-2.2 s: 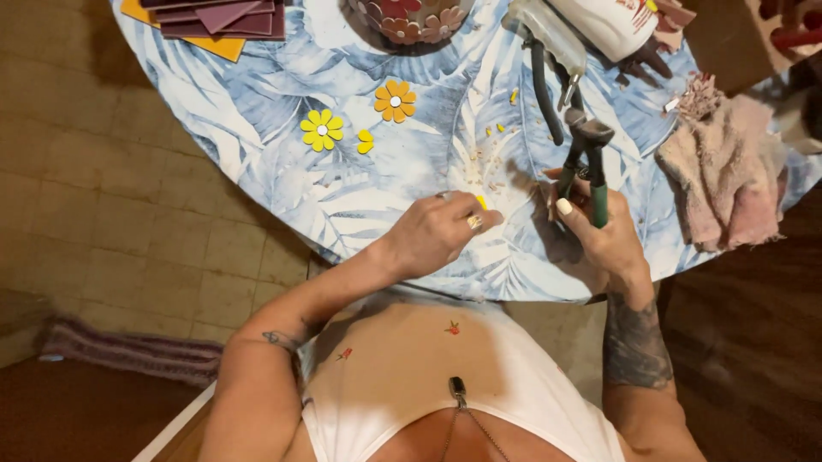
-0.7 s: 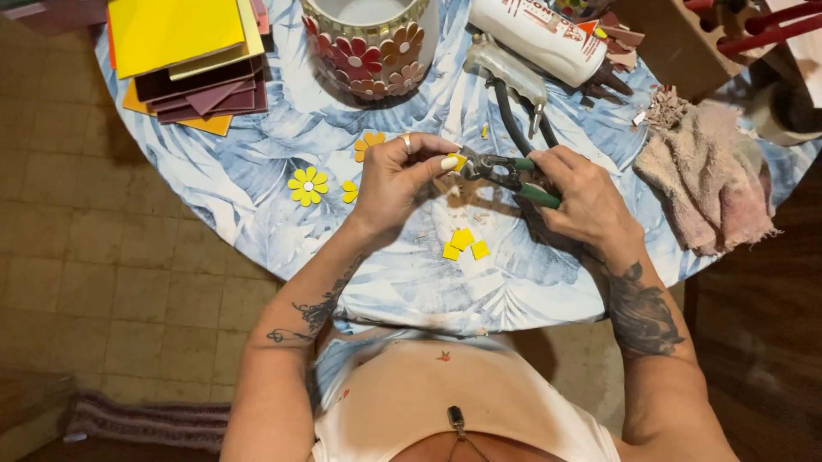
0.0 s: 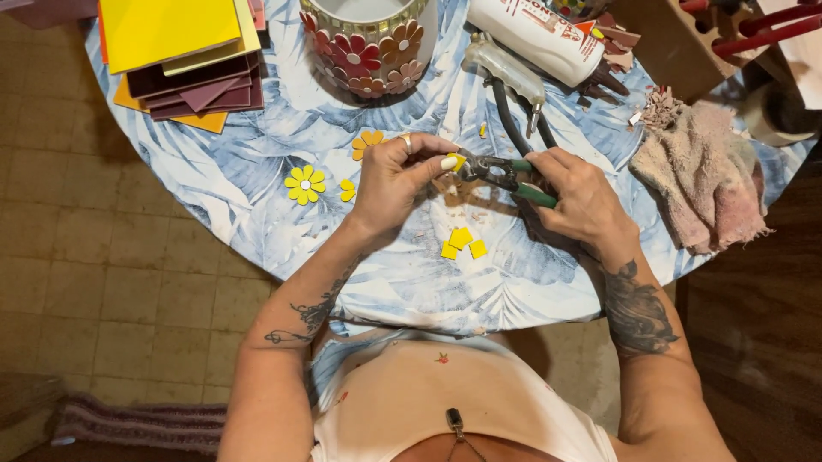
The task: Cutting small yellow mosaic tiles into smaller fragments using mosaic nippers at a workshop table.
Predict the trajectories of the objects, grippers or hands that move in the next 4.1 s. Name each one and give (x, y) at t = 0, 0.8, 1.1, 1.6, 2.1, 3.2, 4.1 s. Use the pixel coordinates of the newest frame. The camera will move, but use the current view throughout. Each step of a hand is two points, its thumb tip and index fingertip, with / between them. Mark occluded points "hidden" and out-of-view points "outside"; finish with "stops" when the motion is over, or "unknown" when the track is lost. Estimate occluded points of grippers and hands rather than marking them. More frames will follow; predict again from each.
left hand: (453, 158)/(455, 145) (454, 160)/(456, 149) (452, 161)/(457, 149) (445, 155)/(447, 147) (446, 159)/(459, 149) (447, 162)/(448, 175) (449, 168)/(451, 180)

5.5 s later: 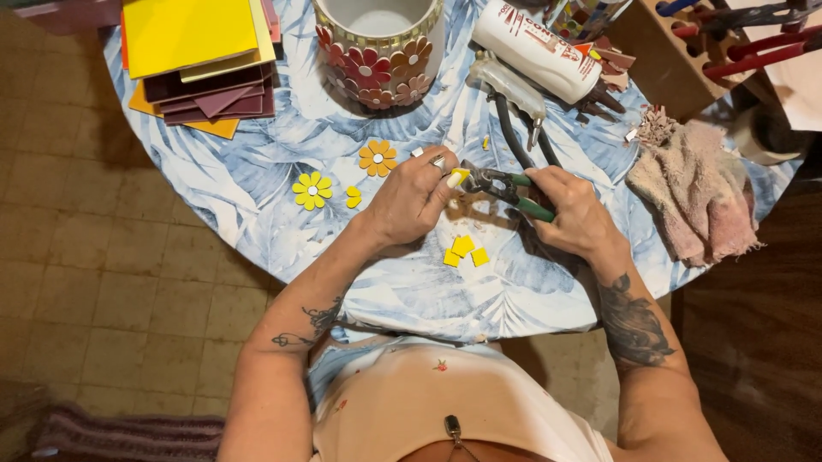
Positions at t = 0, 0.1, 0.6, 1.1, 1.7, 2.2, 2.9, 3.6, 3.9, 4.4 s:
small yellow mosaic tile: (461, 175) (461, 176) (459, 178) (459, 178) (459, 184) (459, 175) (457, 176) (458, 182) (460, 185) (455, 190)
right hand: (521, 204)/(521, 178) (521, 204)/(523, 177) (521, 203)/(520, 187) (522, 202)/(521, 190) (523, 205)/(521, 184) (521, 204)/(521, 186) (525, 202)/(524, 196) (520, 208)/(515, 185) (524, 209)/(521, 192) (521, 210)/(515, 189)

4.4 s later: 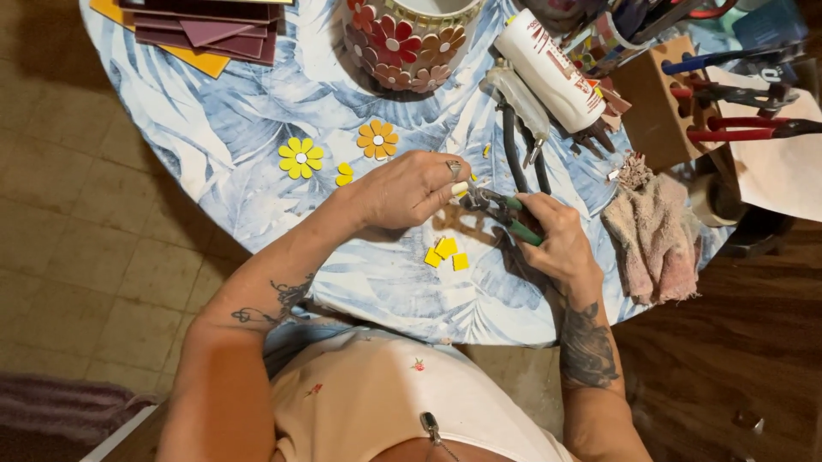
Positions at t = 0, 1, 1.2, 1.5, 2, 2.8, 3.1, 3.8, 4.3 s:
small yellow mosaic tile: (462, 191) (475, 179) (470, 182) (474, 185) (476, 184) (474, 191) (471, 195) (466, 202) (464, 207)
left hand: (462, 176)/(453, 198) (471, 175)/(466, 192) (463, 177)/(462, 200) (470, 176)/(465, 199) (473, 176)/(465, 200) (472, 177)/(467, 203) (470, 185)/(461, 204) (465, 186)/(459, 210) (467, 193)/(455, 211)

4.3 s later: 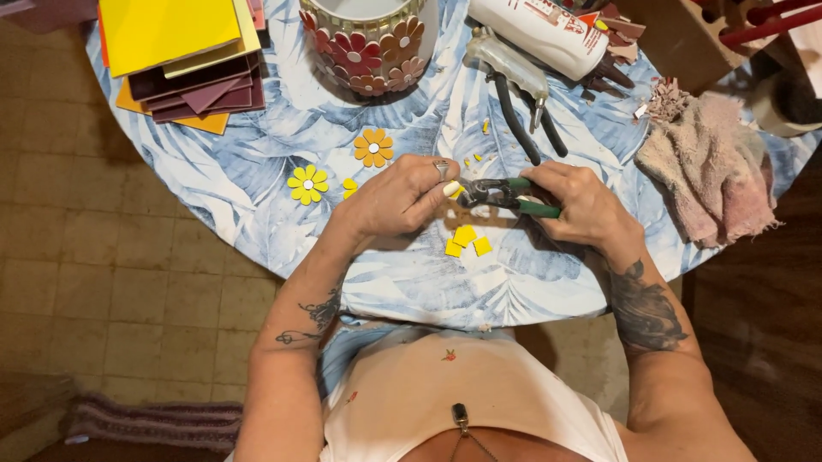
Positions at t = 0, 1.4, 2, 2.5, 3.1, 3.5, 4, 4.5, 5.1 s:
green-handled mosaic nippers: (506, 194) (507, 184) (508, 184) (511, 187) (504, 198) (502, 198) (514, 180) stops
small yellow mosaic tile: (456, 191) (459, 174) (460, 176) (458, 179) (452, 198) (451, 199) (464, 161) stops
left hand: (454, 177)/(449, 198) (450, 164)/(455, 186) (452, 165)/(455, 187) (452, 163)/(460, 190) (454, 180)/(447, 203) (454, 185)/(448, 207) (453, 161)/(456, 179) stops
right hand: (523, 203)/(520, 184) (523, 195)/(520, 174) (527, 196)/(519, 175) (534, 193)/(528, 185) (525, 204)/(520, 181) (522, 206)/(519, 181) (534, 200)/(525, 173) (534, 192)/(523, 173) (529, 187)/(521, 168)

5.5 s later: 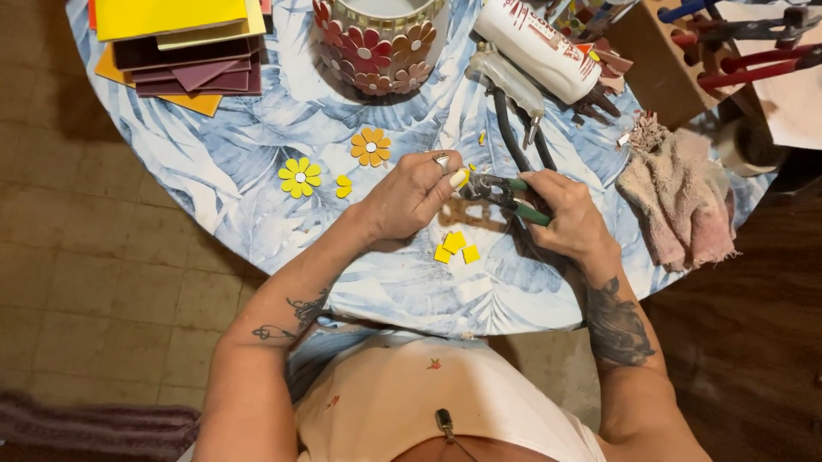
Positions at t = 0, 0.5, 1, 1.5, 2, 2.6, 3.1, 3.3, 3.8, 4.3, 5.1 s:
right hand: (518, 202)/(515, 183) (518, 206)/(514, 189) (521, 205)/(522, 198) (518, 210)/(516, 190) (520, 206)/(521, 190) (520, 203)/(532, 208) (514, 207)/(521, 184) (515, 206)/(522, 184) (511, 207)/(520, 197) (520, 207)/(525, 203) (516, 207)/(519, 195)

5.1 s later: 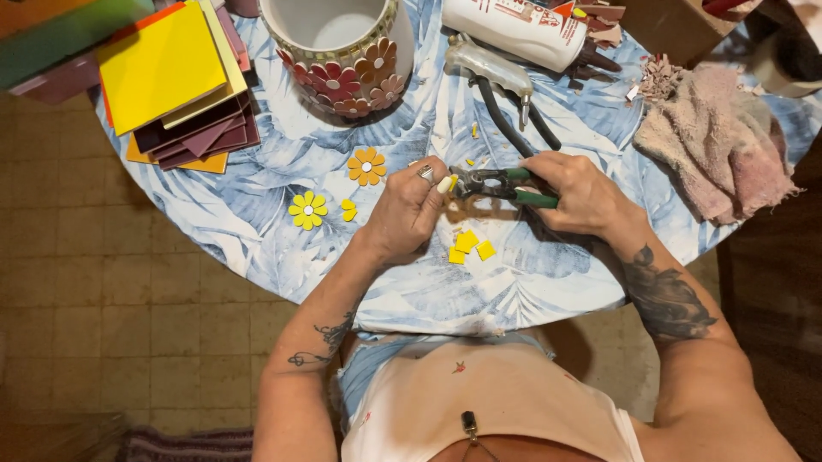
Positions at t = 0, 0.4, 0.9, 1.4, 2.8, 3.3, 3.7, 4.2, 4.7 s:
green-handled mosaic nippers: (501, 185) (501, 184) (503, 185) (504, 185) (539, 157) (548, 156) stops
small yellow mosaic tile: (451, 182) (449, 184) (452, 185) (451, 185) (438, 169) (431, 147) (427, 143) (437, 193) hidden
left hand: (442, 176)/(446, 199) (440, 174)/(445, 200) (443, 176)/(445, 200) (438, 175)/(444, 201) (442, 174)/(441, 181) (432, 163)/(434, 134) (427, 162)/(430, 130) (439, 193)/(445, 174) (335, 240)/(349, 236)
right hand: (519, 191)/(520, 179) (521, 189)/(520, 173) (522, 193)/(520, 171) (527, 189)/(524, 181) (535, 174)/(535, 172) (527, 173)/(526, 170) (525, 177)/(527, 175) stops

